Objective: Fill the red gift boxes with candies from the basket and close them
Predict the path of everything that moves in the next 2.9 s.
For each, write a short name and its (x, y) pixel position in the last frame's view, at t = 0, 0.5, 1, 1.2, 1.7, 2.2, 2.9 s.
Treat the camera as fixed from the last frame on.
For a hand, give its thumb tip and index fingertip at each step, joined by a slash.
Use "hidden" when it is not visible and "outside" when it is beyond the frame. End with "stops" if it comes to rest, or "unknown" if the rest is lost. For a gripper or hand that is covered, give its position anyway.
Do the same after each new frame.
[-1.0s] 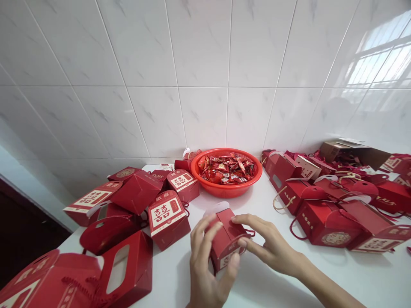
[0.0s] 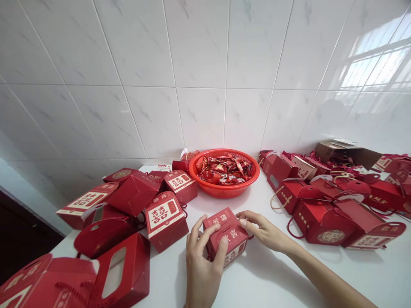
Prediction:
red gift box with cord handle: (226, 236) (231, 239) (241, 244) (242, 246) (240, 250) (239, 233) (239, 241)
left hand: (221, 236)/(218, 227) (220, 237)/(222, 225) (225, 238)/(222, 226) (219, 240)/(216, 230) (221, 243)/(219, 241) (218, 249)/(220, 230) (232, 248)/(237, 228)
right hand: (237, 220)/(239, 230) (244, 221)/(244, 220) (256, 210)/(250, 207) (257, 214)/(252, 208) (234, 266)/(233, 248) (226, 268)/(231, 234) (236, 227)/(229, 225)

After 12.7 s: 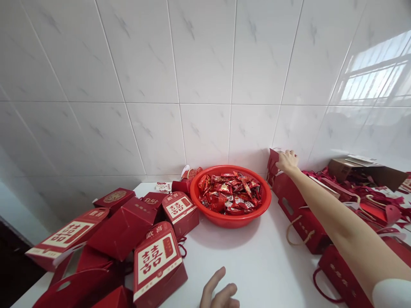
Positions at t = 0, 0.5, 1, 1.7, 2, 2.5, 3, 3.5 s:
red gift box with cord handle: hidden (278, 166) (287, 171) stops
red gift box with cream double-happiness label: (158, 264) (158, 264) (158, 264) (191, 263) (210, 277) outside outside (228, 295)

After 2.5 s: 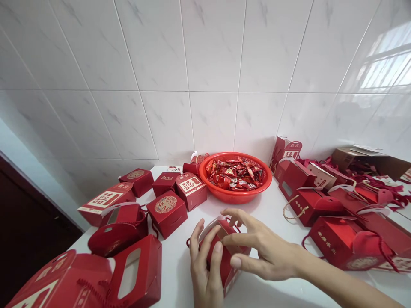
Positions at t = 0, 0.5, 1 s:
red gift box with cream double-happiness label: (222, 252) (226, 253) (229, 248)
left hand: (213, 240)/(217, 225) (218, 246)/(211, 244) (207, 253)/(212, 226)
right hand: (231, 263)/(222, 253) (237, 251)/(234, 219) (249, 262)/(238, 214)

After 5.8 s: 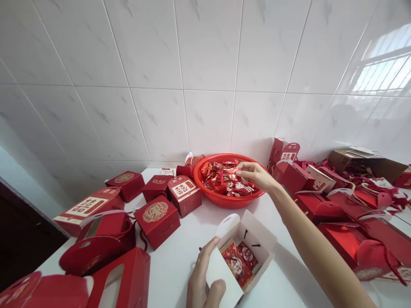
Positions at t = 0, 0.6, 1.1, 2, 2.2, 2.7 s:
red gift box with cream double-happiness label: (239, 259) (240, 265) (244, 271) (243, 265) stops
red wrapped candy: (230, 175) (232, 257) hidden hidden hidden hidden
left hand: (216, 281)/(217, 242) (218, 277)/(217, 240) (219, 275)/(217, 239) (231, 270)/(226, 245) (239, 275)/(229, 244) (236, 272)/(235, 253)
right hand: (236, 173)/(238, 176) (262, 231)/(256, 219) outside/(236, 267) (243, 253)/(240, 217) (247, 252)/(239, 221) (254, 247)/(238, 226)

